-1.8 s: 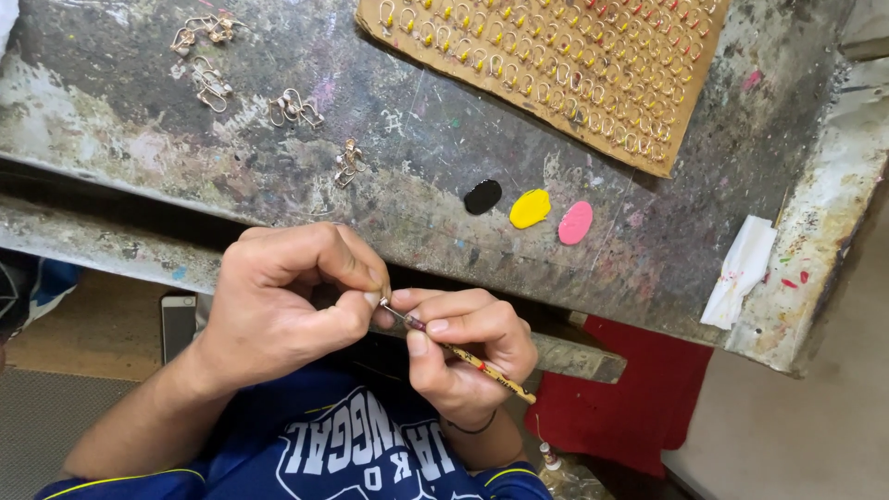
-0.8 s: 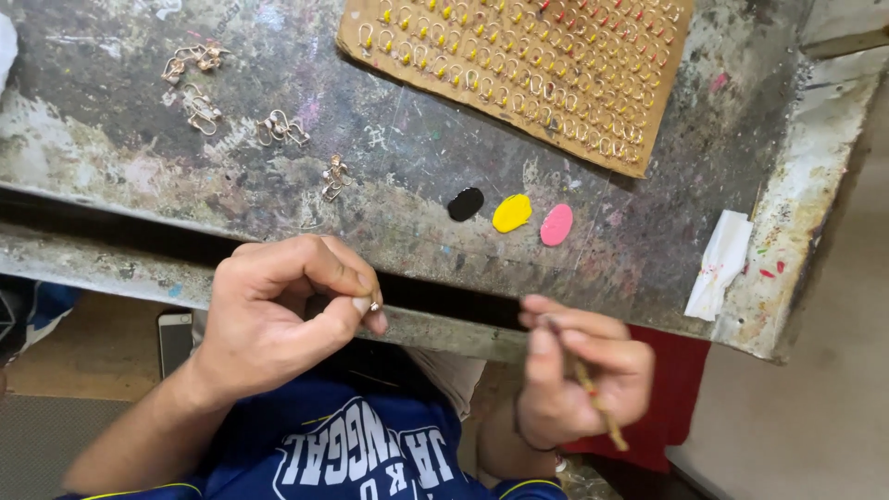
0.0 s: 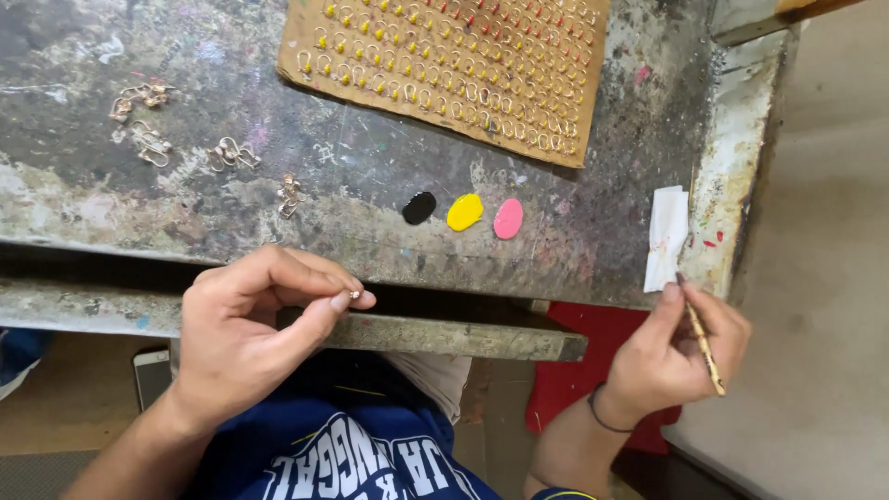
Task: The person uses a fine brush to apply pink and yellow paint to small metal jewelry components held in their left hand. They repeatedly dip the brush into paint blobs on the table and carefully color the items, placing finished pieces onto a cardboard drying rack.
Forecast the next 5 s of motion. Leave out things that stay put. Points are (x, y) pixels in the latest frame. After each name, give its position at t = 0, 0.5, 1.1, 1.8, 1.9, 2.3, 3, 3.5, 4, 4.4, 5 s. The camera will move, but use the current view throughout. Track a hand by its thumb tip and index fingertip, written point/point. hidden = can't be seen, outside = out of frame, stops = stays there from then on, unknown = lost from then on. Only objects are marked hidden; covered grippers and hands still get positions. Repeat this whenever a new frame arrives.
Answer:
fine brush with yellow patterned handle: (700, 337) (557, 259) (551, 256) (447, 359) (443, 352) (437, 353) (436, 351) (436, 351) (436, 352) (467, 353) (658, 302)
right hand: (683, 284)/(690, 291) (522, 233)/(524, 236) (518, 232)/(518, 232) (403, 334)/(429, 338) (402, 327)/(426, 332) (395, 329)/(423, 337) (394, 329)/(419, 335) (393, 331)/(418, 333) (394, 329)/(419, 335) (421, 332)/(455, 326) (648, 268)/(662, 274)

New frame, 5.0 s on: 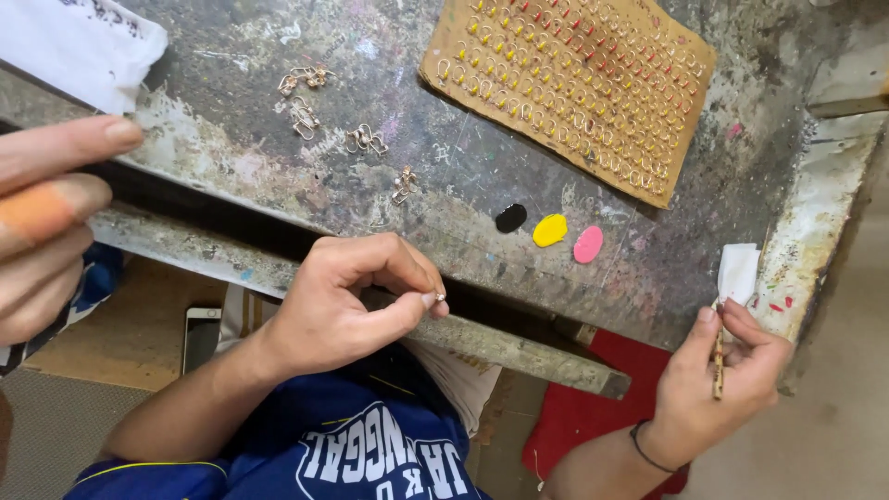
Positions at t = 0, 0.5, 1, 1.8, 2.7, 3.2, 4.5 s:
fine brush with yellow patterned handle: (720, 350) (761, 374) (737, 349) (635, 310) (645, 307) (562, 359) (509, 345)
right hand: (714, 314)/(729, 323) (763, 331)/(773, 346) (730, 313)/(742, 316) (605, 277)/(608, 281) (613, 278)/(618, 282) (536, 339)/(546, 338) (474, 319)/(496, 329)

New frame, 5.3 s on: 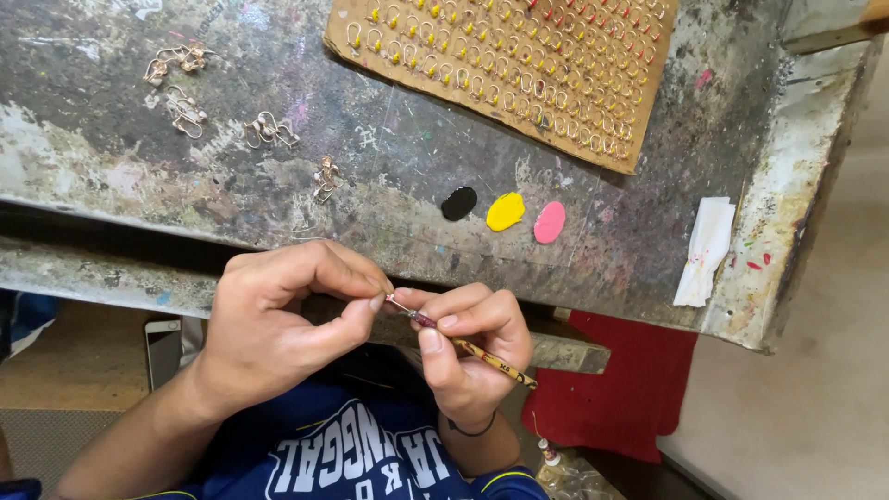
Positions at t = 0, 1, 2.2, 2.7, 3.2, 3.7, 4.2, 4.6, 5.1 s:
fine brush with yellow patterned handle: (467, 346) (468, 343) (688, 325) (600, 288) (599, 273) (493, 360) (467, 350) stops
small metal jewelry clip: (388, 296) (389, 296) (384, 297) (378, 305) (378, 306) stops
left hand: (382, 298)/(368, 301) (382, 294)/(368, 301) (371, 297)/(359, 306) (375, 300)/(368, 311) (375, 300)/(368, 310) (366, 302)/(358, 306) (363, 304)/(356, 307) (362, 305)/(358, 307) (363, 306)/(356, 315)
right hand: (428, 326)/(451, 330) (430, 320)/(452, 327) (688, 295)/(700, 300) (565, 250)/(567, 254) (558, 241)/(561, 244) (453, 337)/(477, 336) (422, 331)/(450, 334) (421, 333)/(448, 336) (414, 335)/(442, 339)

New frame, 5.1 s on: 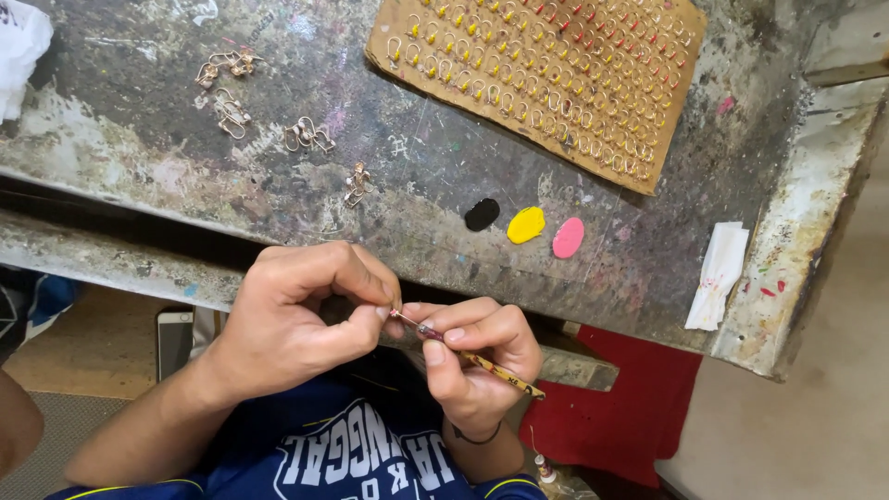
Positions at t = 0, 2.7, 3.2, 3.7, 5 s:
fine brush with yellow patterned handle: (475, 360) (690, 394) (704, 400) (697, 386) (686, 385)
right hand: (429, 338)/(456, 344) (678, 362)/(680, 363) (687, 367)/(691, 364) (681, 360)/(679, 355) (673, 356)/(677, 355)

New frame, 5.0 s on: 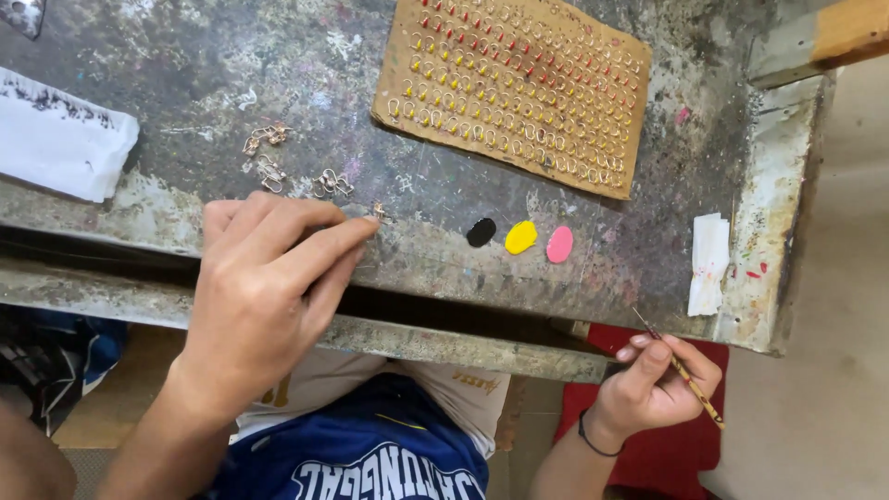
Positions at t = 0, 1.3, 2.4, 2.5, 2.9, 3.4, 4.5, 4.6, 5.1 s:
fine brush with yellow patterned handle: (682, 371) (611, 290) (566, 286) (570, 287) (557, 374) (474, 366) (465, 365) stops
small metal jewelry clip: (378, 214) (406, 322) (404, 317) (403, 318) (391, 315) (390, 319) stops
left hand: (363, 236)/(371, 228) (409, 337)/(402, 321) (394, 313)/(399, 319) (394, 314)/(399, 317) (385, 313)/(385, 317) (372, 324)/(378, 326) (370, 325)/(369, 330) stops
right hand: (665, 345)/(671, 345) (578, 264)/(583, 270) (534, 262)/(536, 265) (538, 264)/(543, 264) (528, 359)/(541, 351) (428, 347)/(452, 349) (415, 349)/(437, 347) stops

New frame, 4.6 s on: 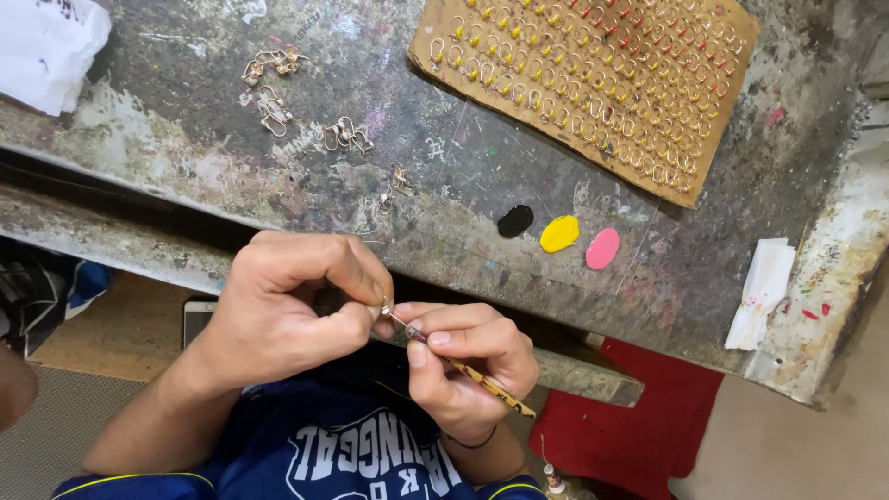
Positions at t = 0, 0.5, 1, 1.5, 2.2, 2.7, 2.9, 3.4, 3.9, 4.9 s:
fine brush with yellow patterned handle: (467, 371) (465, 370) (466, 370) (466, 370) (467, 372) (462, 371) (462, 371) (461, 370) (496, 391) (641, 317)
left hand: (365, 308)/(364, 316) (368, 308)/(363, 315) (368, 305)/(362, 316) (366, 306)/(360, 315) (366, 306)/(360, 315) (370, 303)/(357, 314) (370, 301)/(356, 316) (370, 301)/(356, 316) (370, 301)/(367, 311) (384, 304)/(379, 308)
right hand: (412, 345)/(438, 344) (410, 344)/(436, 344) (411, 343)/(436, 345) (412, 343)/(437, 344) (415, 346)/(441, 344) (408, 342)/(435, 344) (407, 343)/(436, 343) (407, 343)/(433, 342) (452, 360)/(476, 362) (594, 270)/(597, 275)

